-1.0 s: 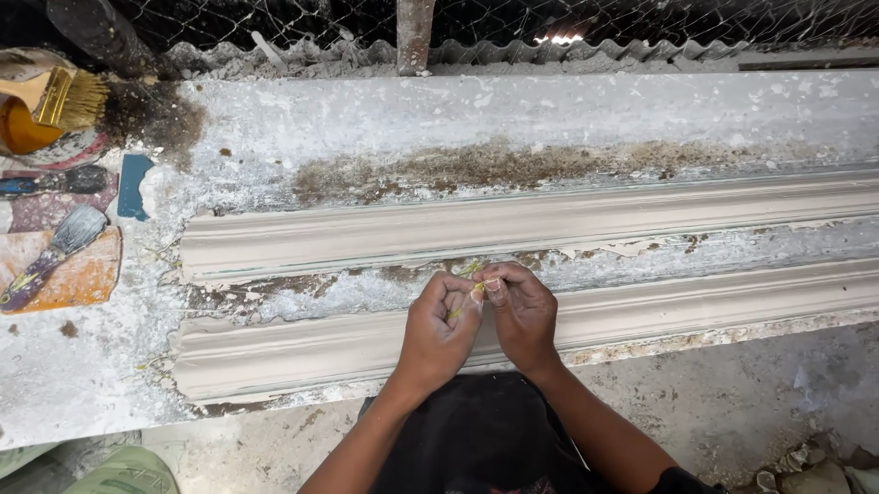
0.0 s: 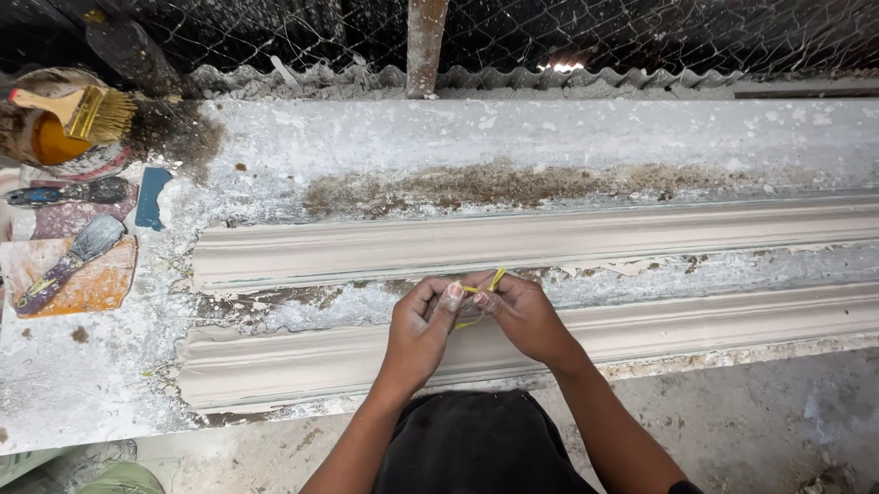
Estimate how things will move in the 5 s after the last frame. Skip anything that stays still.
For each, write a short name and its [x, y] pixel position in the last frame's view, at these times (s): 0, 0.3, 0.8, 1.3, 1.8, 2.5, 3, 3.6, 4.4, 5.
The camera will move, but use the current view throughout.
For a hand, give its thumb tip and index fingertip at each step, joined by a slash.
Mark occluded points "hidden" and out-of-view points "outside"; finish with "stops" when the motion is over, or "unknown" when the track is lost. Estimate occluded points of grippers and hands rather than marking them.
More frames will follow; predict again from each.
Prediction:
yellow string loop: [478, 291] [474, 322] [389, 366] [434, 422] [338, 463] [331, 468] [363, 471] [422, 382] [481, 312] [472, 300]
left hand: [455, 292]/[466, 297] [454, 326]/[443, 344] [369, 387]/[361, 365] [465, 476]/[473, 455] outside/[325, 477] [322, 480]/[329, 487] outside [374, 397]/[387, 379] [459, 307]/[453, 316] [478, 318]/[487, 313]
right hand: [478, 295]/[468, 288] [496, 326]/[494, 332] [417, 343]/[404, 345] [418, 371]/[419, 372] [364, 428]/[376, 418] [341, 442]/[352, 433] [374, 406]/[377, 395] [447, 377]/[457, 369] [516, 332]/[522, 323] [505, 285]/[508, 281]

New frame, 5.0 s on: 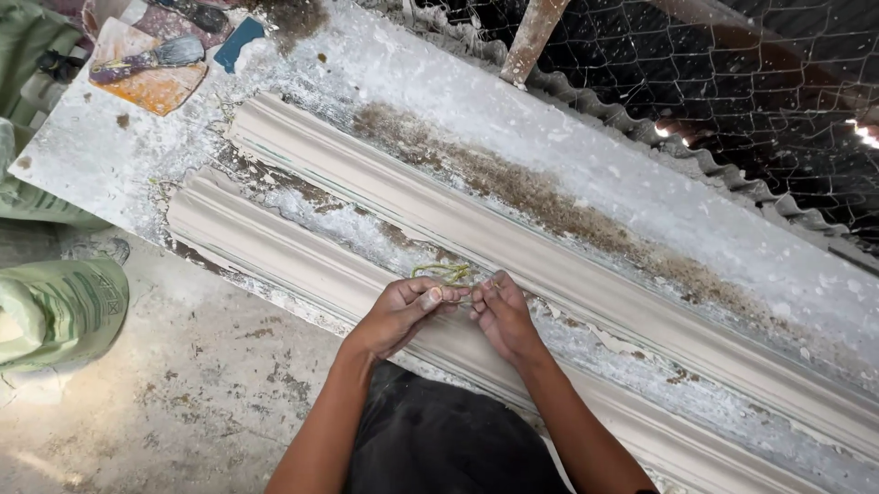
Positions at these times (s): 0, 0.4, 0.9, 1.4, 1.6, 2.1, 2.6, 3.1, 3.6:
yellow string loop: [446, 277] [438, 270] [444, 273] [437, 259] [442, 246] [506, 234] [601, 254] outside outside
left hand: [439, 292]/[451, 293] [409, 260]/[402, 254] [423, 274]/[423, 272] [424, 261]/[428, 242] [438, 250]/[447, 228] [505, 239]/[516, 213] [600, 225]/[612, 190] [614, 229]/[611, 200] [531, 239]/[517, 222]
right hand: [487, 282]/[492, 281] [440, 289]/[447, 284] [450, 274]/[458, 272] [454, 267]/[461, 263] [440, 263]/[463, 223] [509, 240]/[510, 239] [596, 283]/[593, 279] outside outside

